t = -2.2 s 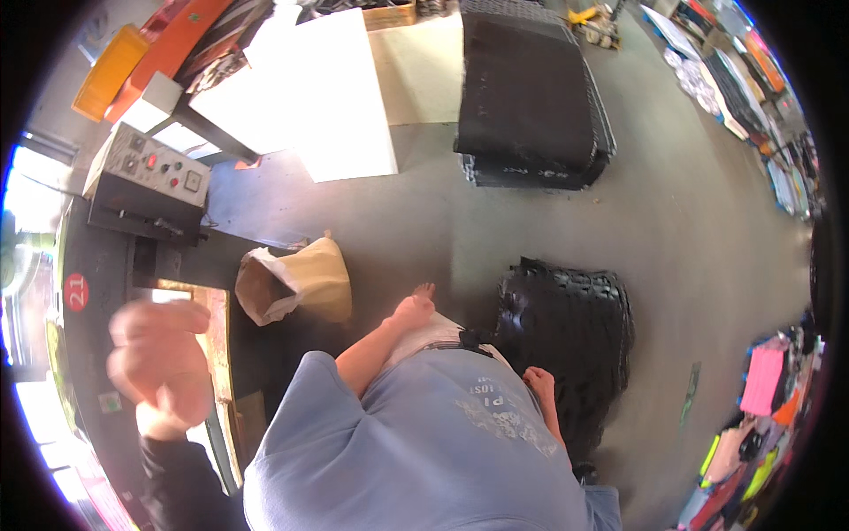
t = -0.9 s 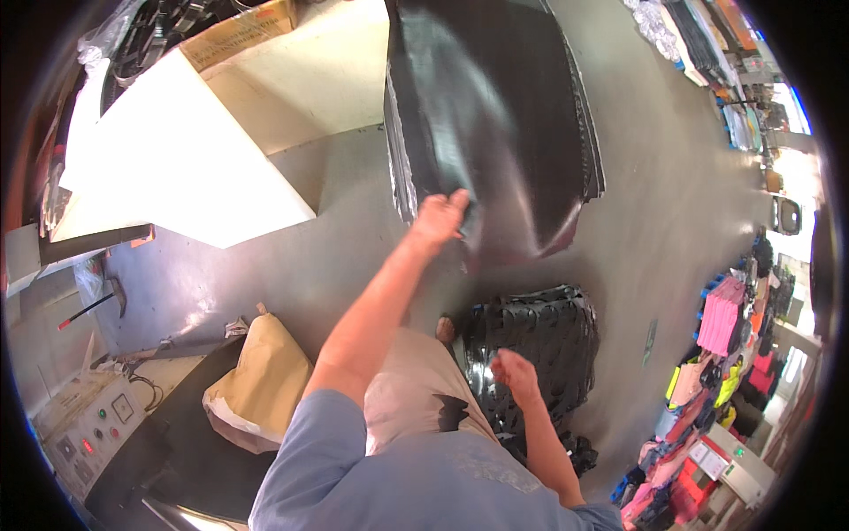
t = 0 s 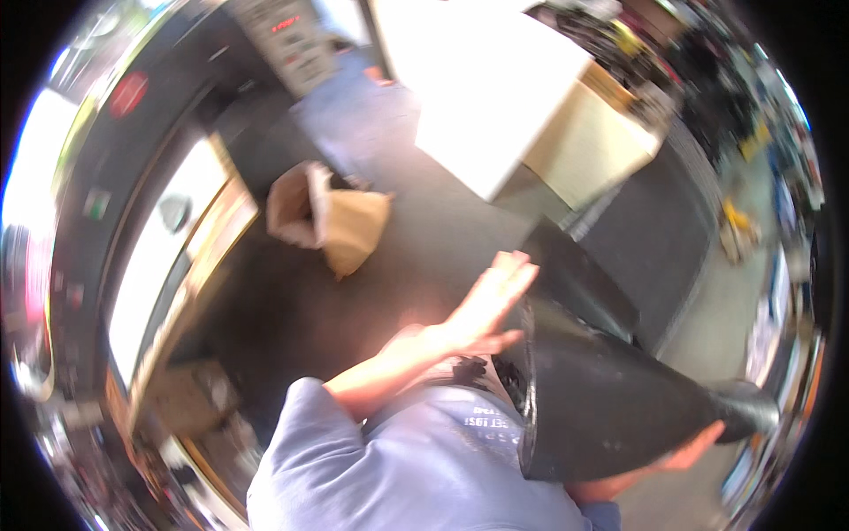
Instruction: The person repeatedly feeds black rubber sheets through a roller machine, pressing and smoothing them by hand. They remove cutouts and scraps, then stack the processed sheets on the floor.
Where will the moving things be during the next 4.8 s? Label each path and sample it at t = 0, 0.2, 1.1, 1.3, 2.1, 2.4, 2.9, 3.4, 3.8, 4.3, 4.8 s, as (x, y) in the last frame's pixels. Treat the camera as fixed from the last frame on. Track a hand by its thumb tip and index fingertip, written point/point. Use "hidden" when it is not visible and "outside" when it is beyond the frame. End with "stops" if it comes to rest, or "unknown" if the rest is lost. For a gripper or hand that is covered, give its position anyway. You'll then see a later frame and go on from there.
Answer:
black rubber sheet: (617, 398) (618, 373) (158, 326) (172, 313) (139, 313) (151, 306) (150, 297) (145, 298) (139, 298) (145, 310) (145, 310)
grey metal sole-shaped cutting die: (174, 212) (174, 212) (174, 212) (174, 212) (174, 212) (174, 212) (174, 212) (172, 204) (189, 192) (109, 318) (121, 327)
left hand: (515, 316)/(529, 273) (488, 312)/(499, 297) (205, 402)/(212, 398) (189, 415)/(194, 409) (113, 337)/(115, 342) (149, 357)/(133, 348) (134, 329)/(123, 321) (133, 338)/(122, 329) (128, 337)/(119, 330) (127, 355)/(118, 346) (134, 362)/(123, 352)
right hand: (709, 402)/(705, 379) (738, 324)/(730, 293) (182, 273)/(178, 257) (261, 224)/(277, 204) (142, 232)/(154, 196) (183, 293)/(172, 268) (155, 268)/(153, 247) (187, 224)/(177, 190) (199, 203)/(192, 174) (115, 329)/(115, 301) (135, 344)/(121, 323)

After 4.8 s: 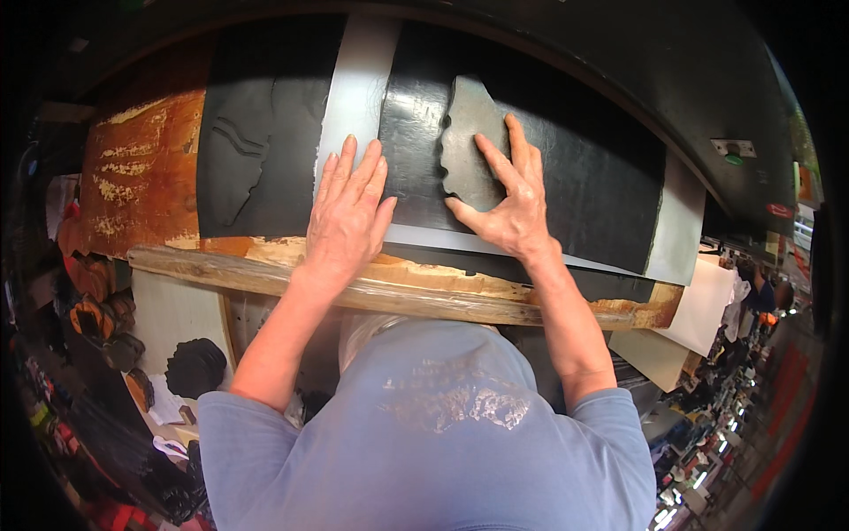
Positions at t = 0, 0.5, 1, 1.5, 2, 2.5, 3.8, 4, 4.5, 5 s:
grey metal sole-shaped cutting die: (474, 146) (431, 138) (412, 139) (412, 139) (412, 139) (412, 139) (412, 139) (412, 139) (437, 140) (461, 142)
wooden sliding press tray with white cutting board: (424, 259) (424, 259) (469, 245) (486, 206) (475, 213) (452, 254) (501, 254) (511, 247) (525, 238) (517, 238)
left hand: (382, 201)/(384, 160) (390, 205)/(384, 165) (421, 270)/(418, 273) (417, 237)/(397, 251) (416, 241)/(397, 255) (367, 188)/(378, 154) (437, 267)/(438, 271) (430, 254)/(424, 263) (484, 262)/(476, 265) (482, 272)/(475, 278)
right hand: (455, 203)/(477, 138) (407, 184)/(430, 132) (664, 188)/(653, 187) (588, 245)/(585, 253) (568, 250)/(569, 257) (429, 193)/(459, 138) (641, 188)/(648, 182) (713, 203)/(705, 206) (574, 255)/(574, 261) (582, 251)/(576, 262)

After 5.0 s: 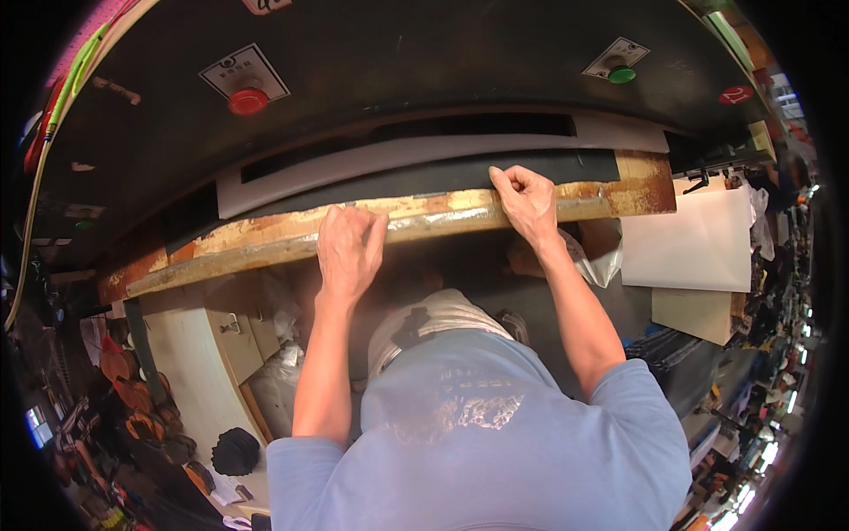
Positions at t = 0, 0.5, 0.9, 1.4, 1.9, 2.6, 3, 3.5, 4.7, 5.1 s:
grey metal sole-shaped cutting die: (328, 124) (346, 116) (432, 97) (426, 106) (422, 112) (422, 112) (422, 112) (462, 63) hidden hidden
wooden sliding press tray with white cutting board: (411, 181) (400, 202) (400, 202) (400, 202) (435, 183) (448, 174) (440, 175) (437, 164) (470, 161) (472, 160)
left hand: (380, 219)/(373, 226) (316, 137)/(317, 98) (322, 141)/(324, 102) (325, 152)/(327, 125) (365, 204)/(360, 209) (413, 207)/(406, 213) (406, 197)/(401, 204) (379, 132)/(380, 102) (411, 189)/(412, 183) (447, 192)/(441, 190)
right hand: (492, 169)/(498, 186) (340, 150)/(352, 94) (428, 146)/(436, 90) (425, 156)/(435, 94) (580, 51)/(582, 57) (504, 172)/(508, 176) (452, 141)/(468, 107) (477, 102)/(480, 63) (567, 125)/(567, 130) (530, 164)/(534, 171)

